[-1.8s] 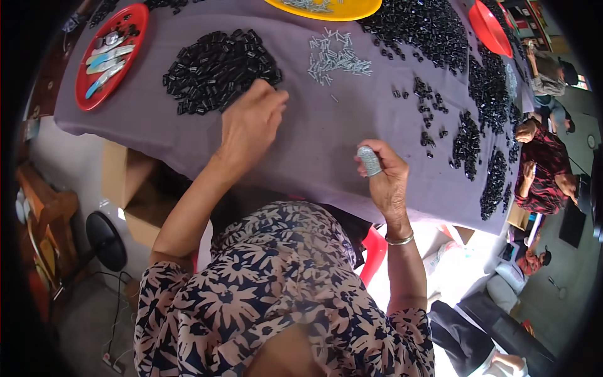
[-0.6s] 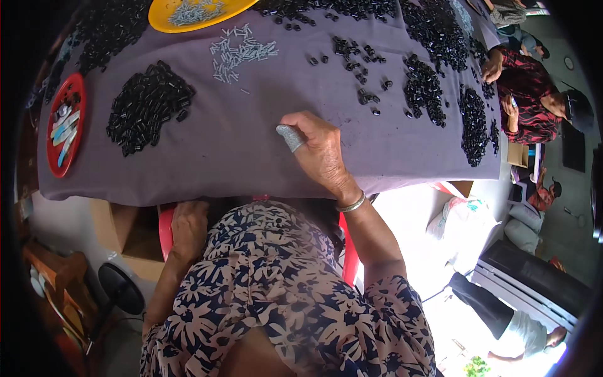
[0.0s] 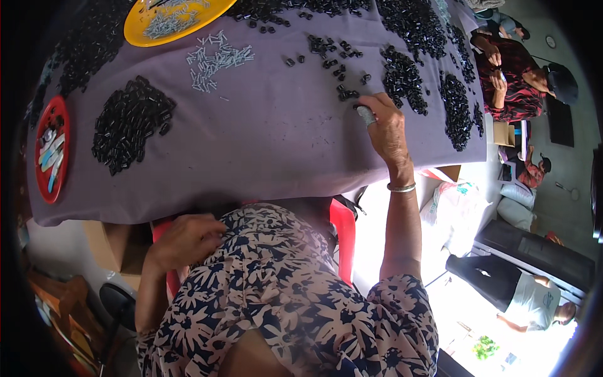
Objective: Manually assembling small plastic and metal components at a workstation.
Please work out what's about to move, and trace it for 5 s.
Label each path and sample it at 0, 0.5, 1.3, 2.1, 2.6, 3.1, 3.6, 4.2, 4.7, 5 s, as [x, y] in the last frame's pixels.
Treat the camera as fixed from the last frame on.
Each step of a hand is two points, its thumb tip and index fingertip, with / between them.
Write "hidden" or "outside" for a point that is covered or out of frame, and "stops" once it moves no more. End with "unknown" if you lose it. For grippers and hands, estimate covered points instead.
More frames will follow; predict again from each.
small black plastic shell: [356, 107] [298, 113] [217, 118] [221, 118] [213, 110] [206, 101] [229, 132] stops
left hand: [209, 232]/[214, 225] [249, 140]/[252, 117] [224, 123]/[221, 114] [229, 123]/[228, 112] [227, 127]/[227, 116] [215, 105]/[212, 96] [236, 134]/[234, 128] [240, 138]/[235, 136] [240, 136]/[238, 133] [239, 136]/[232, 133]
right hand: [370, 111]/[366, 99] [307, 116]/[309, 109] [282, 68]/[277, 57] [307, 86]/[304, 74] [272, 60]/[275, 53] [300, 114]/[303, 106] [262, 140]/[263, 129] [252, 133]/[243, 124] [254, 133]/[231, 131] [252, 134]/[238, 127]

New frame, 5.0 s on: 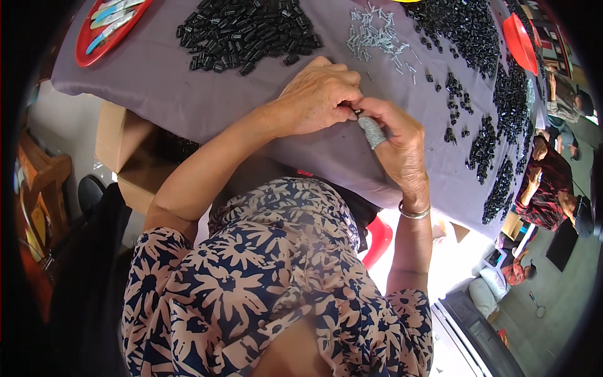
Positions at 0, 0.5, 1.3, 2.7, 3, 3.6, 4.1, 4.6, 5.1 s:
small black plastic shell: [357, 111] [347, 109] [349, 108] [358, 106] [349, 91] [329, 61] [309, 36] hidden hidden
small black plastic cap: hidden hidden [448, 124] [362, 105] hidden hidden hidden hidden hidden
left hand: [351, 115]/[348, 108] [342, 116]/[340, 110] [345, 111]/[347, 105] [352, 109]/[353, 105] [350, 113]/[354, 106] [348, 109]/[348, 105] [302, 47]/[310, 26] [327, 77]/[335, 64] [336, 78]/[340, 70]
right hand: [368, 122]/[363, 109] [356, 116]/[360, 106] [456, 138]/[452, 127] [367, 109]/[368, 102] [360, 114]/[366, 110] [355, 113]/[359, 113] [448, 155]/[453, 150] [465, 138]/[469, 130] [455, 119]/[457, 112]

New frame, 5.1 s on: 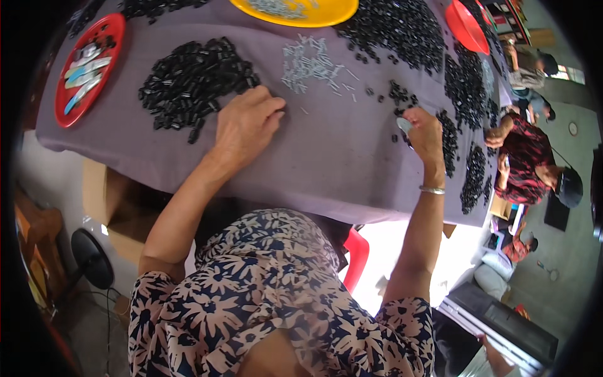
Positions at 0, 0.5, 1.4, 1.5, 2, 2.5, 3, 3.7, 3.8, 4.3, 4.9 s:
small black plastic shell: [399, 113] [315, 121] [290, 120] [289, 121] [287, 121] [286, 122] [287, 122] [285, 121] [283, 123] [288, 114] [240, 80]
small gray pin: [304, 110] [304, 110] [294, 118] [294, 118] [288, 122] [286, 123] [287, 123] [285, 122] [286, 121] [289, 113] [242, 79]
left hand: [278, 114]/[279, 106] [290, 133]/[290, 110] [286, 127]/[285, 120] [285, 128]/[284, 120] [285, 129]/[283, 121] [287, 130]/[280, 125] [286, 130]/[282, 125] [283, 127]/[283, 123] [280, 127]/[282, 124] [283, 121]/[284, 114] [240, 87]/[237, 81]
right hand: [406, 122]/[406, 114] [325, 123]/[322, 115] [313, 107]/[310, 99] [312, 108]/[310, 101] [294, 122]/[296, 117] [293, 121]/[293, 116] [296, 119]/[296, 114] [299, 122]/[293, 116] [296, 123]/[290, 117] [282, 151]/[283, 135] [201, 171]/[197, 164]

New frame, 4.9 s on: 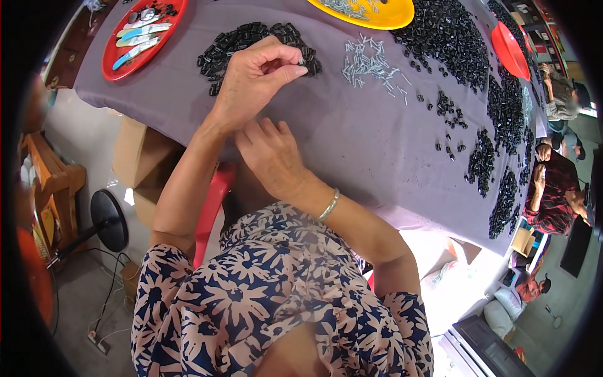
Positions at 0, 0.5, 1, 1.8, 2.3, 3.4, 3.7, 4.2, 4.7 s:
small black plastic shell: [301, 63] [311, 92] [354, 113] [357, 119] [359, 118] [360, 120] [353, 119] [341, 115] [328, 112]
small gray pin: [302, 62] [313, 91] [356, 114] [360, 119] [362, 119] hidden hidden hidden hidden
small black plastic cap: [420, 98] [420, 98] [420, 98] [419, 98] [371, 110] [362, 118] hidden hidden hidden
left hand: [300, 70]/[297, 63] [307, 100]/[308, 92] [349, 119]/[352, 111] [353, 122]/[355, 116] [354, 123]/[356, 118] [354, 125]/[353, 120] [355, 130]/[354, 122] [351, 130]/[352, 124] [325, 115]/[326, 106]
right hand: [245, 148]/[242, 140] [236, 155]/[234, 148] [377, 139]/[383, 132] [424, 104]/[422, 93] [377, 118]/[376, 106] [362, 123]/[370, 121] [358, 125]/[371, 123] [362, 127]/[368, 126] [381, 130]/[383, 129]

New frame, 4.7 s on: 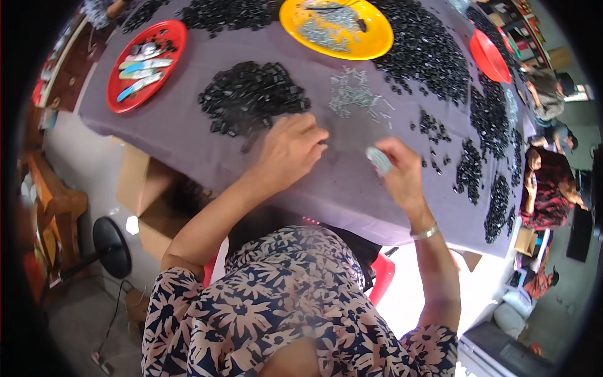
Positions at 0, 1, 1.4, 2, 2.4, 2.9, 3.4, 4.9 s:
small black plastic shell: hidden hidden hidden [440, 173] [434, 167] [356, 147] [339, 151] [378, 161]
left hand: [321, 145]/[321, 137] [250, 147]/[245, 142] [256, 131]/[252, 127] [341, 140]/[342, 132] [343, 142]/[343, 134] [349, 158]/[356, 143] [337, 156]/[340, 146] [373, 164]/[375, 155]
right hand: [372, 155]/[374, 154] [395, 185]/[399, 185] [381, 184]/[387, 181] [448, 184]/[449, 173] [442, 178]/[440, 165] [356, 154]/[362, 145] [434, 169]/[439, 161] [438, 157]/[440, 149]

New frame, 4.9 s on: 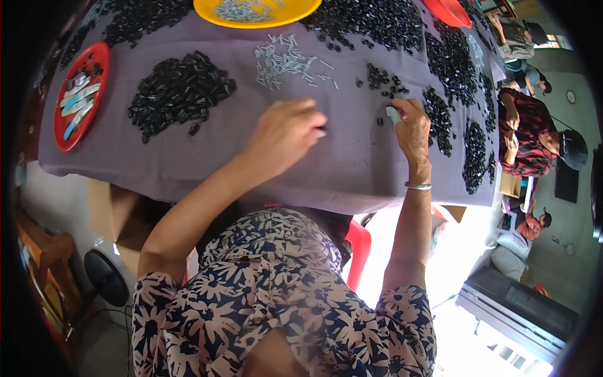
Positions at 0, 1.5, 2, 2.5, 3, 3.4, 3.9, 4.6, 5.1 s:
small black plastic shell: [321, 128] [278, 128] [282, 127] [282, 128] [279, 126] [275, 127] [271, 128] [276, 121] [278, 120]
small gray pin: hidden hidden [335, 80] [283, 127] hidden hidden hidden [279, 119] [282, 120]
small black plastic cap: hidden hidden hidden [380, 121] [380, 121] [380, 121] [380, 121] [381, 120] [314, 111]
left hand: [317, 133]/[317, 123] [274, 131]/[281, 120] [282, 133]/[281, 127] [282, 135]/[279, 127] [280, 132]/[278, 127] [268, 136]/[273, 125] [269, 134]/[273, 124] [274, 125]/[277, 116] [275, 124]/[279, 117]
right hand: [394, 110]/[395, 102] [348, 99]/[346, 90] [346, 88]/[341, 86] [289, 125]/[289, 121] [288, 124]/[285, 118] [282, 129]/[277, 121] [284, 130]/[280, 119] [385, 125]/[388, 121] [326, 113]/[325, 106]

